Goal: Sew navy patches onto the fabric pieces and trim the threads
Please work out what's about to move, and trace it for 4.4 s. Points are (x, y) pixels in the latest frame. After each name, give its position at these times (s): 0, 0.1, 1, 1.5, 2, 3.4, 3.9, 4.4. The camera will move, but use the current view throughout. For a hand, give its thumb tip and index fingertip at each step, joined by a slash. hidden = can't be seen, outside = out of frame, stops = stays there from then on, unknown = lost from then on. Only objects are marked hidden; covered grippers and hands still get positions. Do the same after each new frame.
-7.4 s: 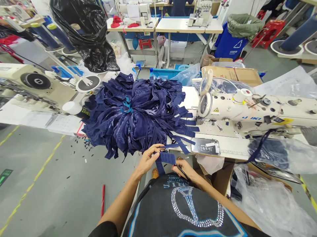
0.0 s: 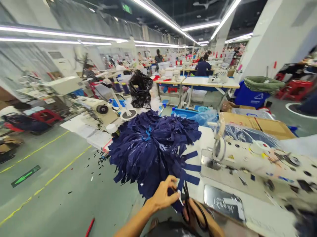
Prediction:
black-handled scissors: (190, 205) (190, 200) (193, 197) (193, 192) (197, 182) hidden (201, 185) (175, 178)
tied bundle of navy fabric pieces: (151, 145) (152, 143) (156, 140) (157, 138) (163, 138) (153, 139) (161, 138) (160, 138)
left hand: (177, 194)/(178, 183) (178, 189)/(177, 173) (179, 184)/(183, 180) (178, 184)/(176, 180) (180, 168)/(179, 171) (188, 135)/(188, 139) (151, 134)/(154, 136) unknown
right hand: (184, 196)/(180, 208) (187, 196)/(183, 209) (191, 192)/(187, 204) (190, 185)/(187, 200) (191, 178)/(193, 189) unknown

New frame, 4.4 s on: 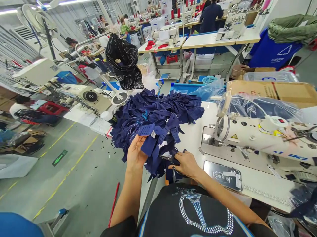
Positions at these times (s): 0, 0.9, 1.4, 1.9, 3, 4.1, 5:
black-handled scissors: (172, 160) (176, 163) (178, 163) (180, 167) (183, 167) (190, 165) (186, 171)
right hand: (167, 167)/(176, 163) (171, 169)/(178, 165) (172, 168)/(180, 167) (171, 167)/(175, 165) (176, 167)/(177, 169) (187, 165)/(185, 172) (180, 171)/(185, 176)

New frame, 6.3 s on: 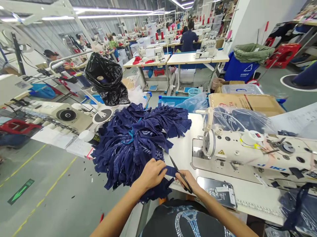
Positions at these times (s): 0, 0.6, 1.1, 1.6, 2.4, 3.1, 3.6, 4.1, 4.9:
black-handled scissors: (180, 174) (199, 184) (185, 188) (169, 177) (173, 179) (175, 183) (169, 185) (171, 185) (172, 178)
tied bundle of navy fabric pieces: (136, 144) (137, 149) (139, 154) (130, 158) (128, 155) (122, 153) (124, 150) (133, 147) (141, 141)
left hand: (166, 170)/(166, 170) (174, 138)/(171, 142) (131, 153)/(136, 154) (145, 150)/(153, 151) (159, 154)/(166, 156) (159, 156)/(167, 159) (160, 160)/(161, 163) (159, 158)/(157, 165) (156, 158)/(151, 168)
right hand: (173, 173)/(176, 181) (193, 185)/(188, 178) (179, 192)/(178, 190) (163, 183)/(170, 180) (166, 183)/(175, 182) (168, 183)/(174, 186) (164, 189)/(171, 194) (166, 187)/(173, 193) (166, 179)/(169, 185)

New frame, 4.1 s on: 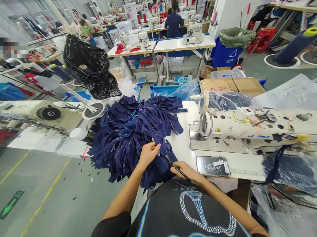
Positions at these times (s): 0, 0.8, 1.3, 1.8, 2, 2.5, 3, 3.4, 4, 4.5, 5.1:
black-handled scissors: (174, 167) (174, 161) (174, 154) (183, 153) (187, 155) (197, 157) (182, 143) (174, 135) (174, 138) (168, 141) (162, 138)
tied bundle of navy fabric pieces: (133, 137) (140, 131) (141, 131) (141, 132) (139, 135) (150, 133) (137, 141) (137, 144) (136, 144) (136, 144) (133, 146)
left hand: (161, 145)/(159, 151) (157, 145)/(154, 154) (155, 147)/(153, 156) (168, 121)/(166, 121) (175, 129)/(175, 123) (168, 97)/(169, 104) (85, 78)/(92, 74) (88, 80)/(93, 77) unknown
right hand: (170, 169)/(177, 173) (169, 163)/(172, 167) (168, 155)/(171, 161) (178, 154)/(182, 159) (183, 158)/(187, 161) (195, 161)/(196, 164) (178, 147)/(181, 148) (171, 136)/(178, 135) (170, 139)/(176, 138) (163, 143)/(171, 142) (158, 141)/(166, 138)

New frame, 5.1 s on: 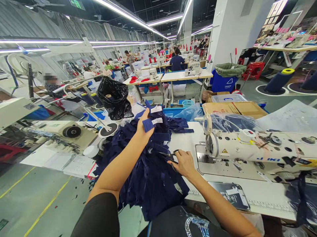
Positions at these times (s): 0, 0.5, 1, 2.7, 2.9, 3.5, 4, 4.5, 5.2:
black-handled scissors: (171, 157) (171, 160) (175, 152) (181, 154) (179, 154) (181, 157) (181, 157) (183, 156) (197, 167)
tied bundle of navy fabric pieces: (145, 163) (144, 161) (142, 158) hidden (144, 157) (144, 156) (146, 154) (145, 151) (152, 145)
left hand: (148, 109)/(153, 109) (156, 111)/(161, 110) (157, 113)/(163, 113) unknown
right hand: (167, 160)/(175, 158) (166, 164)/(175, 163) (170, 154)/(179, 156) (176, 156)/(182, 155) (172, 156)/(179, 155) (177, 159)/(181, 163) (175, 158)/(184, 164) (180, 152)/(176, 161) (192, 167)/(193, 171)

